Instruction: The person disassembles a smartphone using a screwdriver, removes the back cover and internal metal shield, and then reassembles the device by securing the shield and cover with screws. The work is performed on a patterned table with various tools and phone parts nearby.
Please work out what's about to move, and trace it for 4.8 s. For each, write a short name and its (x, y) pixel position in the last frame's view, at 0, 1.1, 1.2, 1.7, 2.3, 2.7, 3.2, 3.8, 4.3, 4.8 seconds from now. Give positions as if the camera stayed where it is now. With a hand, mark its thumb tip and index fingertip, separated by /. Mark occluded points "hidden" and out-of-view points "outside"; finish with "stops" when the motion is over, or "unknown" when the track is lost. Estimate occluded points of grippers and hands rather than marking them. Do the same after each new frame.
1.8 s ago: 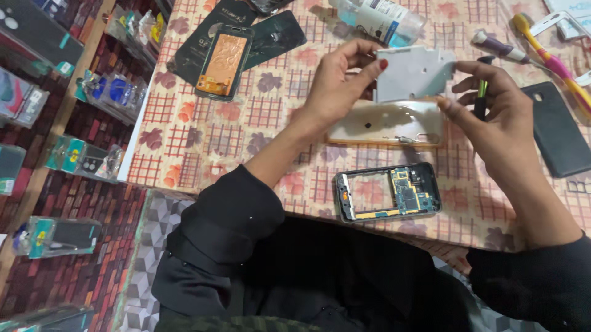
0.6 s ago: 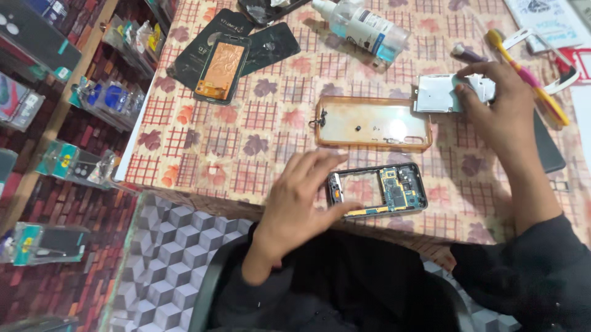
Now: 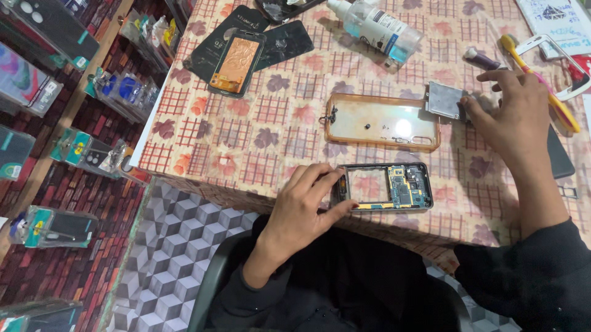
black and green screwdriver: hidden (500, 74) (499, 71) (453, 80) (434, 83) (431, 87) (428, 89) (430, 90) (423, 93) (428, 93)
opened smartphone frame with circuit board: (384, 187) (383, 184) (383, 184) (385, 183) (394, 184) (400, 184) stops
left hand: (353, 205)/(338, 172) (346, 193)/(335, 183) (346, 194)/(340, 178) (349, 206)/(347, 178) (360, 207)/(353, 191) (367, 207)/(357, 193) stops
right hand: (471, 103)/(487, 89) (499, 86)/(499, 51) (493, 81)/(510, 43) (437, 86)/(488, 58) (429, 102)/(469, 57) (428, 105)/(472, 68) (425, 105)/(468, 68) (428, 105)/(471, 71) (420, 109)/(460, 74) (423, 106)/(469, 70)

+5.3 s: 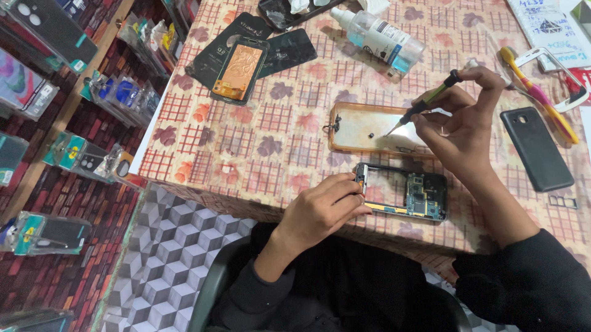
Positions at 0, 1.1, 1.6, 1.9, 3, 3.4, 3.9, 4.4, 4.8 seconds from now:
black and green screwdriver: (422, 104) (429, 102) (424, 105) (422, 105) (404, 130) (393, 140) (394, 140) (394, 140) (390, 143)
right hand: (419, 118)/(459, 85) (424, 117)/(470, 83) (419, 120)/(463, 85) (418, 119)/(460, 85) (402, 145)/(443, 102) (390, 159)/(425, 116) (391, 159)/(426, 116) (390, 160)/(426, 117) (388, 161)/(422, 121)

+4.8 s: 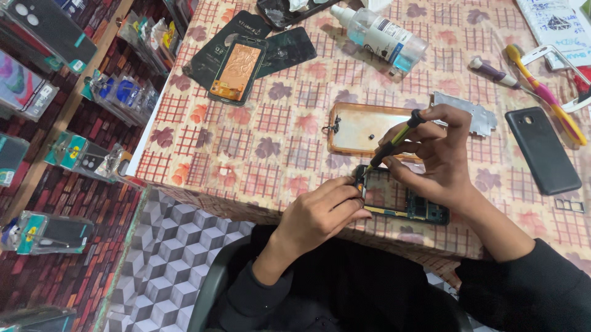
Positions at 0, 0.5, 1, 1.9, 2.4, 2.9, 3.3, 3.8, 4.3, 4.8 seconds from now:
black and green screwdriver: (392, 144) (381, 166) (376, 166) (383, 156) (445, 104) (432, 107) (432, 107) (430, 108) (432, 110) (400, 144)
right hand: (389, 162)/(424, 121) (378, 182)/(406, 155) (380, 181)/(401, 157) (373, 171)/(405, 138) (425, 116)/(482, 84) (412, 117)/(468, 83) (415, 117)/(470, 86) (412, 118)/(468, 84) (414, 121)/(472, 91) (389, 162)/(426, 112)

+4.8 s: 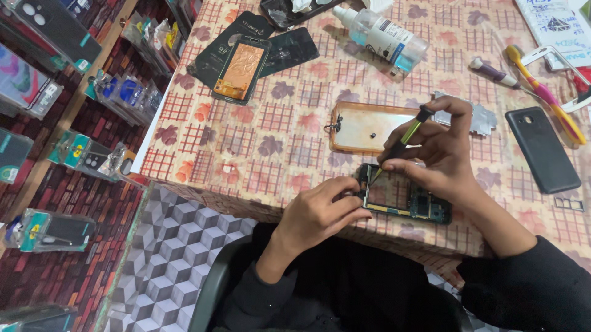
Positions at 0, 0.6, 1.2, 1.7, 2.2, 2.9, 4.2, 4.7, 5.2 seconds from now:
black and green screwdriver: (401, 144) (392, 150) (392, 150) (392, 150) (387, 168) (379, 177) (408, 139) (443, 103) (435, 105)
right hand: (390, 161)/(427, 112) (382, 167)/(416, 122) (382, 169)/(414, 121) (383, 169)/(417, 122) (374, 185)/(413, 150) (381, 193)/(405, 166) (397, 145)/(450, 104) (430, 112)/(479, 82) (426, 117)/(473, 85)

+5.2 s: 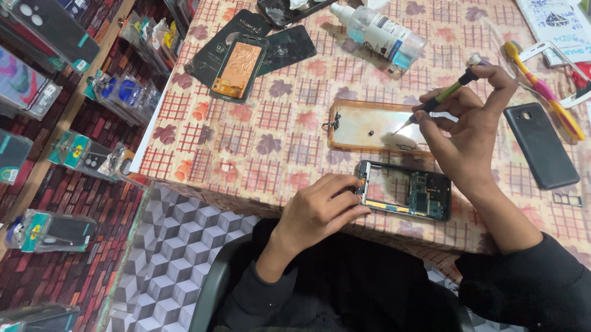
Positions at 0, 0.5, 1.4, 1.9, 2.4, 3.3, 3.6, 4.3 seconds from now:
silver metal shield plate: (460, 110) (460, 110) (460, 110) (460, 110) (460, 110) (460, 110) (464, 111) (456, 125)
black and green screwdriver: (434, 102) (433, 104) (404, 130) (405, 162) (383, 181) (450, 113) (496, 110) (498, 112)
opened smartphone frame with circuit board: (404, 191) (404, 191) (402, 190) (399, 182) stops
left hand: (367, 213)/(356, 202) (365, 213)/(354, 200) (369, 214)/(359, 184) (367, 209)/(353, 185) stops
right hand: (425, 114)/(472, 82) (421, 117)/(469, 83) (397, 150)/(425, 102) (394, 178)/(384, 165) (372, 190)/(373, 174) (429, 120)/(432, 107) (466, 128)/(467, 96) (473, 157)/(489, 121)

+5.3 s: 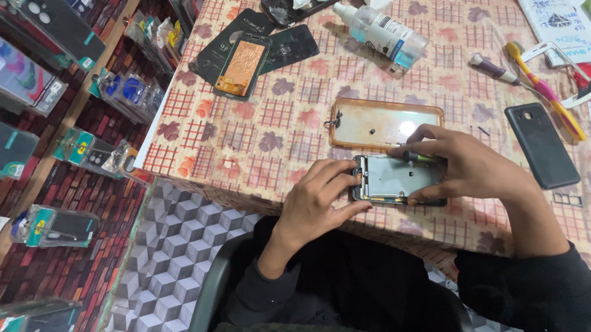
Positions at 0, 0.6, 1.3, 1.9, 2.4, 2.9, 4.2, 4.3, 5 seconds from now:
black and green screwdriver: (425, 159) (418, 162) (411, 167) (410, 163) (403, 159) (417, 156) (415, 155) (415, 155) (410, 159)
left hand: (367, 210)/(352, 184) (367, 209)/(352, 184) (366, 210)/(352, 189) (367, 210)/(350, 189) (367, 209)/(350, 188) (368, 212)/(352, 188) (368, 212)/(355, 187) (369, 211)/(355, 186) (369, 211)/(369, 195)
right hand: (413, 201)/(390, 152) (405, 199)/(387, 156) (397, 202)/(379, 157) (397, 204)/(387, 154) (400, 207)/(386, 149) (398, 178)/(397, 165) (399, 168)/(388, 159) (397, 167)/(388, 159) (398, 167)/(392, 156)

